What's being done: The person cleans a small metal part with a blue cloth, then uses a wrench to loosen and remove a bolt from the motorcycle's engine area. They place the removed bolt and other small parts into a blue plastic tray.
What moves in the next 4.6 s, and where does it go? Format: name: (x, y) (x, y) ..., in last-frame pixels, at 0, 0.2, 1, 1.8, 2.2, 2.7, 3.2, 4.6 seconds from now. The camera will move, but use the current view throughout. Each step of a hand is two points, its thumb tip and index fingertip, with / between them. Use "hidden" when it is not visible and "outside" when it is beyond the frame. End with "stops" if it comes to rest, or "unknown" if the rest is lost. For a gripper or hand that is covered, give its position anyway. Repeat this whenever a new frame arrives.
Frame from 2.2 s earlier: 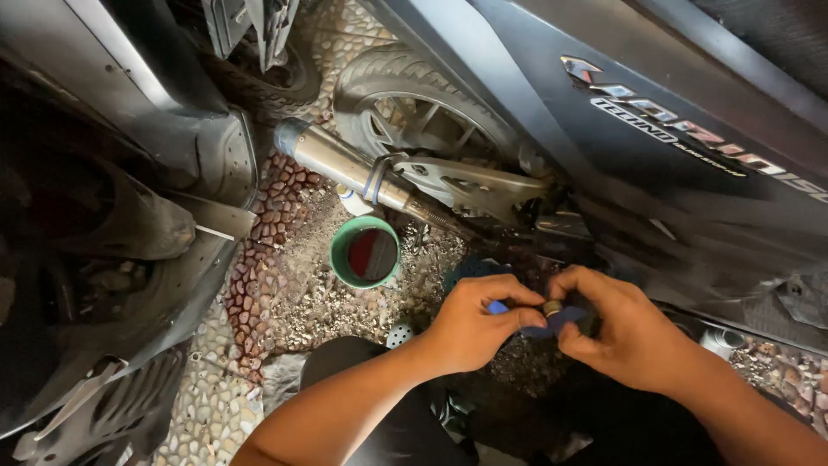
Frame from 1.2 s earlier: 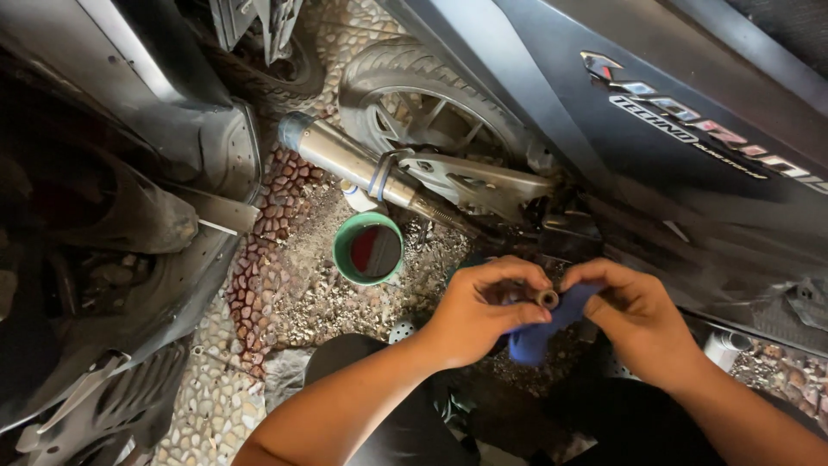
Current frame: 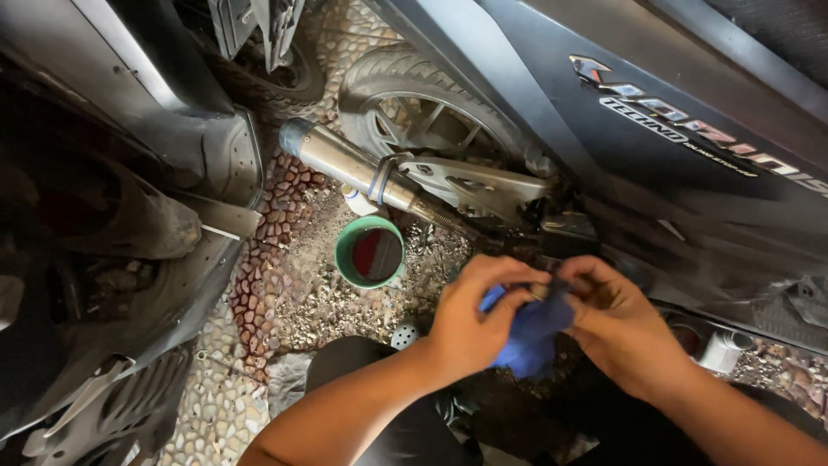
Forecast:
small cylindrical metal part: (538, 291) (540, 296) hidden (545, 311) (542, 310) (549, 308) (542, 307) (534, 274)
blue cloth: (530, 329) (540, 320) (539, 338) (533, 322) (536, 320) (527, 316) (537, 324) (523, 250)
left hand: (523, 293)/(526, 270) (528, 299)/(541, 280) (541, 312)/(549, 283) (538, 319)/(548, 284) (540, 323)/(544, 289) (543, 322)/(552, 287) (534, 313)/(544, 285) (527, 287)/(535, 261)
right hand: (568, 302)/(562, 278) (561, 305)/(551, 279) (556, 308)/(552, 284) (561, 313)/(565, 294) (564, 305)/(589, 301) (558, 319)/(564, 293) (560, 312)/(581, 303) (564, 298)/(575, 275)

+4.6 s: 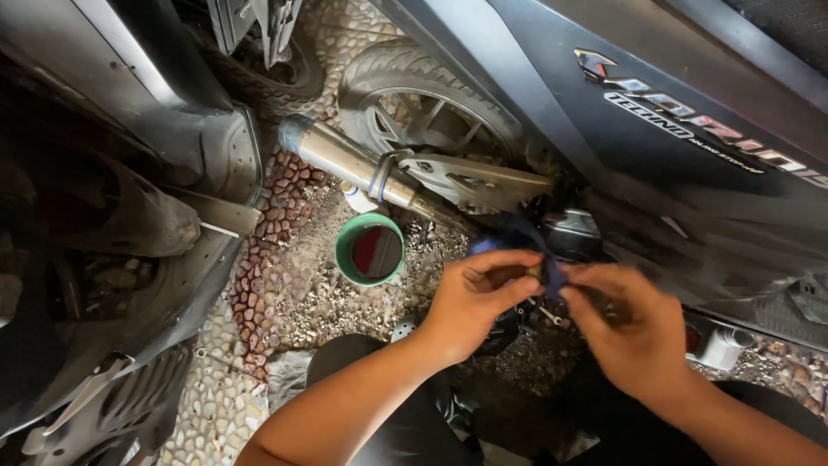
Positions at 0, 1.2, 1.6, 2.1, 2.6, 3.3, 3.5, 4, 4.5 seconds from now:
small cylindrical metal part: (536, 273) (541, 282) (541, 287) (540, 282) (540, 282) (539, 285) (538, 286) (537, 288) (551, 304)
blue cloth: (524, 249) (551, 309) (540, 332) (540, 315) (537, 324) (541, 325) (541, 324) (535, 323) (546, 325)
left hand: (528, 286)/(536, 260) (527, 288)/(537, 269) (535, 298)/(540, 278) (534, 292)/(537, 275) (535, 296)/(538, 278) (536, 303)/(549, 290) (539, 308)/(546, 291) (532, 300)/(535, 281) (543, 317)/(547, 297)
right hand: (565, 298)/(577, 275) (586, 302)/(617, 268) (562, 308)/(559, 291) (559, 298)/(559, 274) (562, 295)/(554, 281) (564, 301)/(578, 280) (568, 306)/(582, 288) (552, 323)/(555, 297) (560, 317)/(577, 306)

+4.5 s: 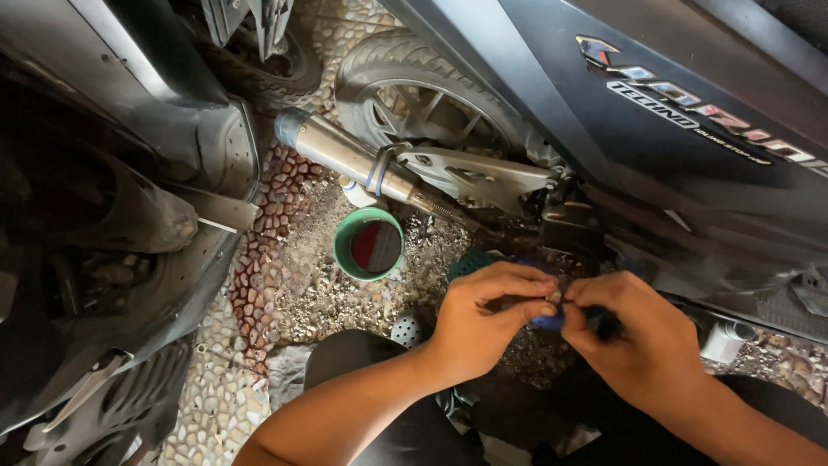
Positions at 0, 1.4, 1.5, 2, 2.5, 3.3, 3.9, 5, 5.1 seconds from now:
small cylindrical metal part: (554, 296) (544, 294) (546, 294) (544, 293) (540, 285) (554, 301) hidden hidden hidden
blue cloth: (549, 318) (529, 319) (533, 324) (561, 314) (555, 289) (542, 339) (553, 317) (566, 345) (566, 343)
left hand: (546, 310)/(550, 289) (543, 312)/(526, 302) (547, 312)/(533, 303) (531, 297)/(536, 276) (530, 288)/(531, 269) (543, 305)/(556, 275) (521, 291)/(520, 289) (550, 316)/(538, 303) (552, 313)/(541, 293)
right hand: (563, 310)/(580, 298) (551, 314)/(556, 287) (560, 311)/(560, 283) (576, 297)/(578, 280) (584, 294)/(595, 287) (571, 306)/(578, 285) (539, 333)/(552, 290) (567, 301)/(554, 296) (566, 304)/(553, 299)

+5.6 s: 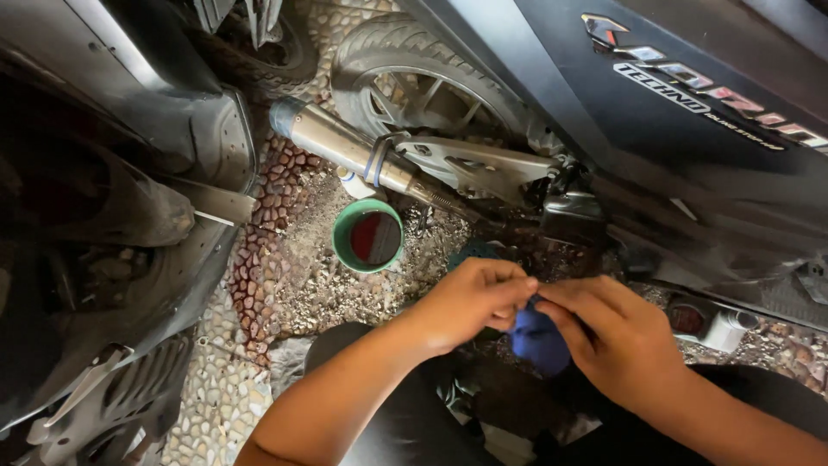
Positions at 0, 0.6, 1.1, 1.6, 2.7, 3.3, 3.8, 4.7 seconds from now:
small cylindrical metal part: hidden (498, 251) (547, 269) (550, 273) (564, 302) (554, 301) (564, 309) (576, 349)
blue cloth: (541, 338) (544, 296) (549, 304) (546, 311) (552, 335) (552, 325) (537, 322) (564, 321)
left hand: (532, 284)/(523, 307) (497, 259)/(507, 229) (535, 281)/(541, 247) (538, 286)/(534, 274) (543, 312)/(550, 295) (539, 296)/(541, 290) (529, 291)/(533, 282) (554, 330)/(536, 355)
right hand: (545, 313)/(546, 288) (564, 282)/(570, 266) (573, 279)/(578, 261) (566, 287)/(575, 272) (577, 310)/(577, 292) (559, 312)/(563, 297) (543, 321)/(556, 308) (554, 366)/(567, 342)

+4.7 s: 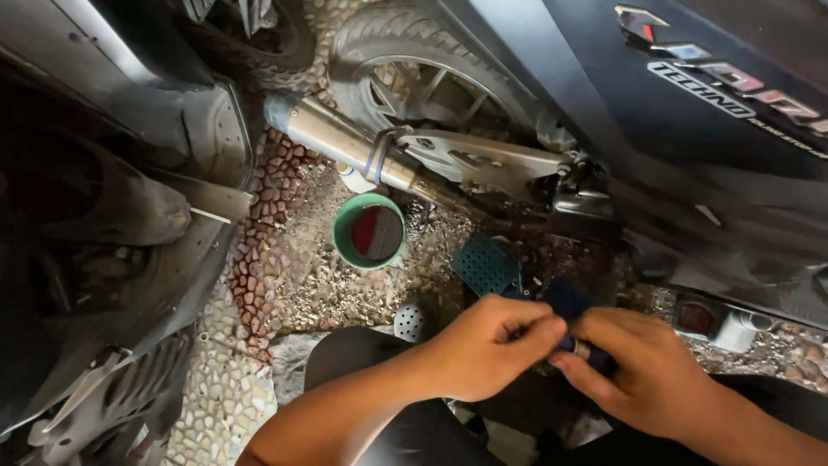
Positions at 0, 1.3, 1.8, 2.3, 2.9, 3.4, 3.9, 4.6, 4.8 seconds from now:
small cylindrical metal part: (581, 349) (577, 301) (566, 300) (563, 292) (567, 278) hidden hidden (554, 313) (556, 312)
blue cloth: (569, 321) (544, 303) (550, 311) (551, 308) (558, 310) (560, 340) (566, 338) (550, 323) (549, 287)
left hand: (560, 331)/(541, 355) (495, 252)/(498, 269) (545, 307)/(548, 286) (521, 286)/(524, 272) (527, 296)/(544, 259) (547, 336)/(560, 307) (529, 329)/(560, 308) (552, 329)/(548, 300) (550, 324)/(540, 312)
right hand: (559, 366)/(572, 342) (578, 320)/(581, 298) (568, 317)/(572, 291) (564, 312)/(572, 284) (571, 300)/(573, 282) (557, 324)/(558, 320) (574, 329)/(563, 318) (571, 334)/(561, 309) (566, 336)/(570, 311)

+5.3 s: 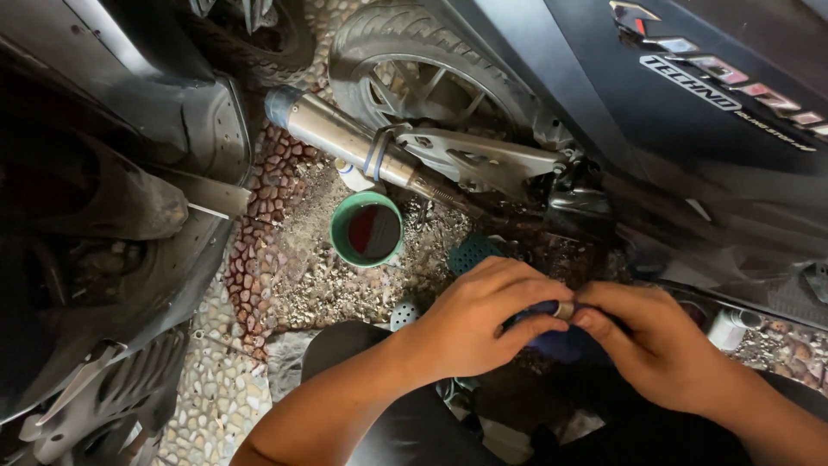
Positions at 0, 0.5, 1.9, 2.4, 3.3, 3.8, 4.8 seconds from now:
small cylindrical metal part: (564, 311) (559, 306) (554, 305) (557, 305) (569, 314) (565, 329) (550, 292)
blue cloth: (556, 334) (559, 325) (559, 322) (555, 320) (558, 335) (575, 360) (587, 307)
left hand: (556, 327)/(563, 294) (556, 324)/(557, 291) (544, 302)/(542, 298) (554, 317)/(553, 296) (559, 334)/(564, 303) (557, 349)/(566, 316) (547, 310)/(553, 283)
right hand: (577, 321)/(571, 315) (576, 321)/(573, 305) (570, 323)/(571, 307) (574, 324)/(568, 306) (578, 328)/(564, 318) (580, 339)/(572, 327) (560, 303)/(560, 286)

